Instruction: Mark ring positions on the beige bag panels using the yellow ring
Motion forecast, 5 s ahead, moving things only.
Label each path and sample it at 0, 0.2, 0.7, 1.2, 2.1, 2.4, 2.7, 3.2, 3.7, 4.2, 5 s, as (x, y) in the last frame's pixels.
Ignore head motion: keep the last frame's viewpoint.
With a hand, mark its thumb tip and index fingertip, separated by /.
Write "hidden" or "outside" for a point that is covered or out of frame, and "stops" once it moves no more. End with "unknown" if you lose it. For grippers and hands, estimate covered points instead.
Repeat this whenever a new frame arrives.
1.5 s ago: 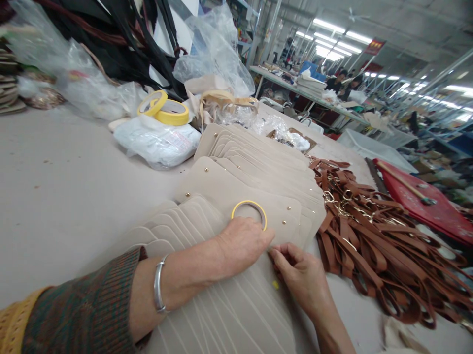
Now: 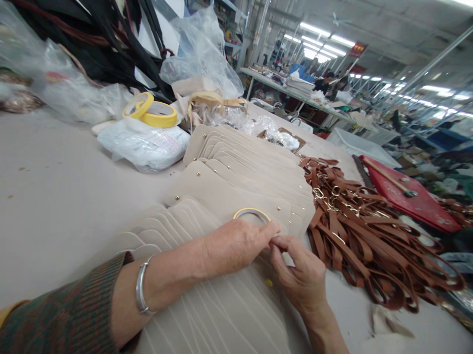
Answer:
thin yellow tape ring: (251, 225) (252, 223) (254, 222) (241, 222) (247, 217) (251, 203) (253, 203) (244, 211) (256, 218) stops
left hand: (264, 245)/(269, 240) (262, 242)/(265, 244) (264, 239)/(267, 243) (253, 240)/(253, 244) (258, 232)/(260, 236) (262, 219)/(264, 222) (262, 220)/(265, 221) (256, 228)/(257, 233) (268, 236)/(280, 219) (271, 238)/(273, 234) (271, 236)/(272, 241)
right hand: (276, 246)/(269, 246) (278, 244)/(272, 243) (283, 230)/(283, 235) (274, 230)/(272, 234) (287, 235)/(285, 230) (288, 244)/(292, 233) (287, 245)/(296, 230) (291, 231)/(301, 219) (291, 237)/(284, 227) (284, 239)/(278, 241) (291, 231)/(290, 232)

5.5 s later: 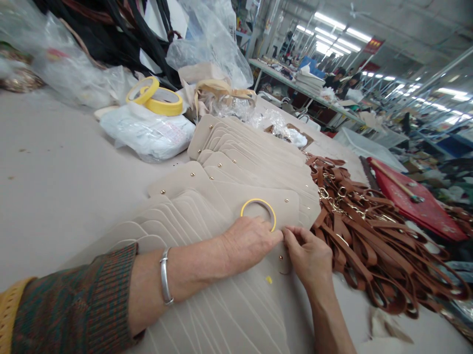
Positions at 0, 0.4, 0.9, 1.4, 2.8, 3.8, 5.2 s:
thin yellow tape ring: (258, 218) (254, 218) (260, 215) (261, 216) (248, 214) (263, 221) (257, 224)
left hand: (269, 236)/(268, 242) (264, 235)/(265, 240) (271, 232)/(278, 233) (274, 234)/(280, 228) (258, 232)/(260, 236) (283, 242)/(285, 230) (265, 242)/(268, 246)
right hand: (287, 229)/(285, 232) (293, 233)/(292, 234) (285, 232)/(284, 236) (288, 236)/(280, 235) (285, 203)/(292, 198) (289, 244)/(284, 233) (302, 265)/(299, 265)

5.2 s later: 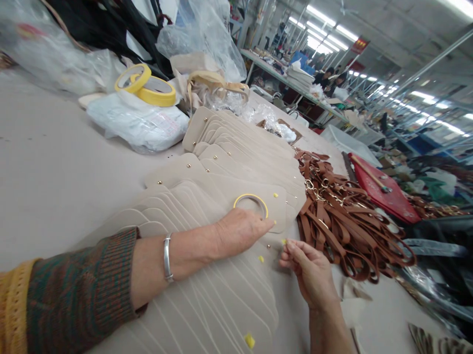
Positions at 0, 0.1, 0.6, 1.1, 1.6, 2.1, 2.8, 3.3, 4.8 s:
thin yellow tape ring: (250, 211) (248, 212) (246, 214) (246, 212) (245, 211) (252, 203) (244, 202) (246, 203) (256, 207)
beige bag panel with gold studs: (244, 202) (244, 202) (244, 202) (244, 202) (245, 202) (256, 215) (249, 237) (246, 241) (246, 241)
left hand: (257, 227)/(260, 231) (257, 228)/(258, 230) (256, 229)/(259, 233) (252, 229)/(257, 233) (256, 229)/(254, 233) (269, 224)/(267, 229) (255, 216)/(256, 219) (254, 219)/(254, 223) (273, 220)/(268, 224)
right hand: (289, 244)/(286, 246) (281, 245)/(279, 250) (268, 244)/(270, 247) (273, 243)/(270, 247) (276, 220)/(287, 212) (290, 250)/(283, 252) (286, 287)/(280, 293) (285, 236)/(286, 229) (290, 216)/(287, 220)

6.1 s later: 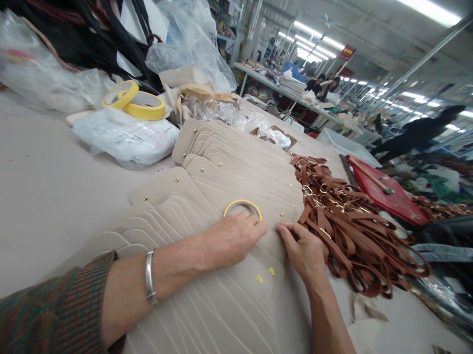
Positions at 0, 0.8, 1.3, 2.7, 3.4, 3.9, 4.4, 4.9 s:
thin yellow tape ring: (242, 217) (242, 208) (253, 214) (245, 221) (246, 225) (249, 226) (252, 229) (254, 228)
left hand: (251, 234)/(255, 238) (249, 224)/(255, 228) (259, 234)/(277, 230) (256, 239)/(257, 242) (254, 244)/(256, 249) (256, 246)/(259, 251) (267, 246)/(282, 229) (269, 251)/(269, 247)
right hand: (280, 227)/(277, 230) (288, 230)/(283, 223) (282, 238)/(278, 230) (280, 249)/(278, 253) (275, 254)/(276, 251) (275, 255)/(273, 259) (282, 252)/(277, 250) (280, 255)/(271, 253)

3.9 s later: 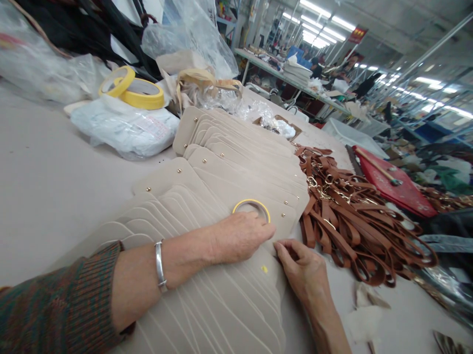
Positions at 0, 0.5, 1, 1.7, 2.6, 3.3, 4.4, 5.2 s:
thin yellow tape ring: (251, 217) (255, 220) (257, 219) (248, 211) (247, 214) (247, 206) (258, 218) (248, 214)
left hand: (258, 236)/(262, 241) (270, 236)/(286, 220) (272, 241)/(272, 237) (258, 228)/(258, 233) (256, 232)/(257, 236) (259, 223)/(262, 225) (272, 235)/(270, 238) (256, 229)/(258, 233)
right hand: (278, 245)/(276, 249) (285, 243)/(280, 240) (283, 245)/(274, 243) (284, 230)/(283, 233) (282, 229)/(280, 233) (282, 225)/(280, 223) (280, 230)/(278, 236) (275, 239)/(275, 246)

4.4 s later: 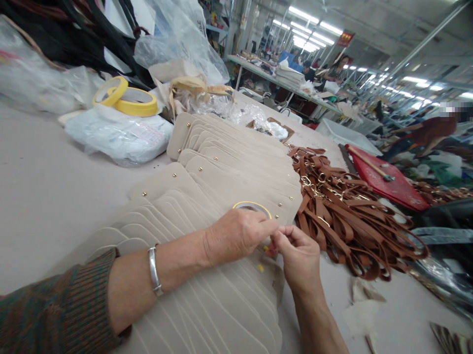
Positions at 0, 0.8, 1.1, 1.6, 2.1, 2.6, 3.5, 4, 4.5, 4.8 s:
thin yellow tape ring: (251, 218) (242, 215) (243, 215) (246, 217) (245, 217) (245, 217) (249, 218) (252, 219) (251, 217) (251, 214)
left hand: (265, 234)/(264, 237) (251, 230)/(253, 234) (251, 233)/(253, 237) (251, 237)/(255, 242) (249, 235)/(254, 239) (248, 236)/(253, 240) (253, 241)/(258, 244) (266, 233)/(279, 217) (266, 236)/(263, 235) (268, 232)/(265, 236)
right hand: (274, 230)/(273, 235) (270, 239)/(270, 246) (266, 244)/(266, 253) (264, 244)/(263, 249) (270, 240)/(269, 242) (266, 243)/(269, 255) (264, 243)/(263, 251) (280, 237)/(276, 228) (278, 239)/(271, 237) (274, 229)/(272, 236)

